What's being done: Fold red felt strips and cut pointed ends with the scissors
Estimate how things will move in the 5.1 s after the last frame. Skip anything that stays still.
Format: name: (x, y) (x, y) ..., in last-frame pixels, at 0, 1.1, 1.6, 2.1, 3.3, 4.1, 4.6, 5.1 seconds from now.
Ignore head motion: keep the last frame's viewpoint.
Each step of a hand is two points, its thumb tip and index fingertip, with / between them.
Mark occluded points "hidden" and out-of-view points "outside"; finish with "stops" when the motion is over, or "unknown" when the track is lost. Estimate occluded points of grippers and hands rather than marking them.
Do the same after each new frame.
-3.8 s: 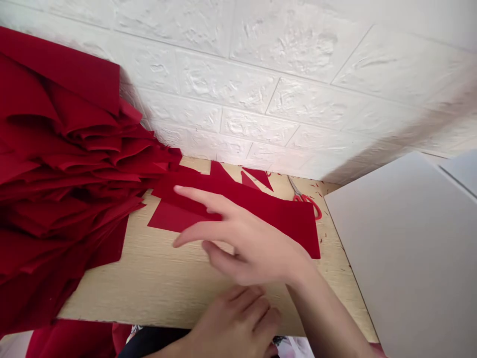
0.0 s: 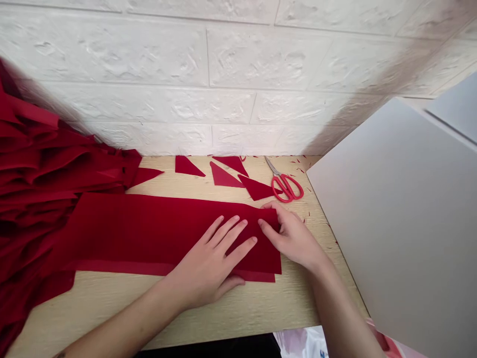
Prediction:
long red felt strip: (164, 234) (169, 232) (171, 232) (170, 232) (154, 221) (158, 226) (148, 226) (159, 218)
left hand: (245, 280)/(256, 240) (248, 241)/(254, 239) (247, 243)/(254, 242) (251, 245)/(257, 240) (245, 207)/(241, 196) (242, 209)/(238, 204) (247, 197)/(251, 194) (245, 200)/(250, 193)
right hand: (259, 220)/(257, 216) (260, 215)/(271, 220) (265, 213)/(270, 214) (267, 211)/(266, 211) (266, 209)/(272, 199) (265, 204)/(262, 209) (270, 201)/(271, 198) (270, 196)/(267, 200)

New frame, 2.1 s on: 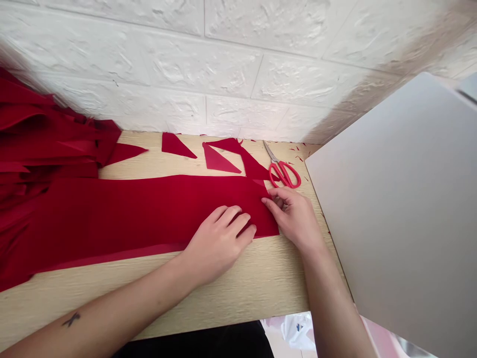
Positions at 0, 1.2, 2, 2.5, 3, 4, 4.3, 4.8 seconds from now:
long red felt strip: (153, 217) (134, 204) (134, 212) (124, 210) (135, 203) (130, 199) stops
left hand: (245, 233)/(251, 228) (240, 192)/(236, 181) (238, 195)/(233, 189) (244, 182)/(248, 179) (241, 185)/(247, 177) (257, 171)/(255, 182) (253, 181)/(256, 189) (254, 177)/(252, 193)
right hand: (264, 198)/(262, 198) (263, 196)/(270, 186) (263, 189)/(259, 196) (269, 187)/(269, 184) (269, 182)/(265, 186) (262, 189)/(258, 193) (259, 187)/(258, 193) (257, 184)/(257, 191)

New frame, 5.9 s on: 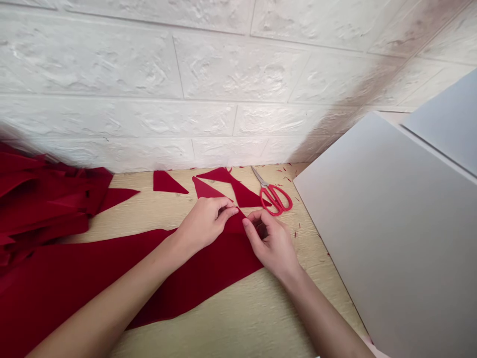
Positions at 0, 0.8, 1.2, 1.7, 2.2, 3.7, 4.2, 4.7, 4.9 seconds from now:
long red felt strip: (125, 256) (160, 263) (160, 265) (159, 267) (158, 269) (111, 254) (184, 247) (161, 240) (169, 233)
left hand: (237, 207)/(232, 221) (213, 178)/(216, 182) (212, 178)/(214, 182) (212, 179)/(212, 187) (212, 177)/(213, 182) (226, 188)/(226, 196) (159, 220)/(147, 235) (44, 231)/(39, 226) (157, 235)/(152, 209)
right hand: (246, 220)/(247, 226) (257, 217)/(253, 213) (256, 214)/(267, 204) (259, 213)/(265, 211) (252, 217)/(252, 212) (245, 186)/(251, 207) (277, 179)/(274, 194) (259, 187)/(261, 196) (257, 189)/(260, 197)

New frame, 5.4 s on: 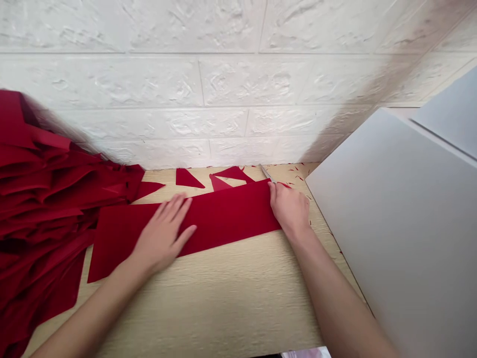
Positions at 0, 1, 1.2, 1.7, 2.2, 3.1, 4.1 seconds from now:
long red felt strip: (192, 219) (190, 223) (190, 224) (194, 223) (193, 221) (205, 239) (204, 239)
left hand: (193, 226)/(190, 199) (147, 233)/(140, 204) (144, 233)/(138, 204) (135, 246)/(151, 237) (114, 253)/(151, 240) (99, 263)/(149, 245) (93, 261)/(136, 242)
right hand: (272, 185)/(276, 194) (270, 186)/(277, 195) (269, 186)/(276, 195) (269, 186)/(274, 194) (269, 186)/(274, 194) (291, 217)/(295, 230) (289, 217)/(294, 230)

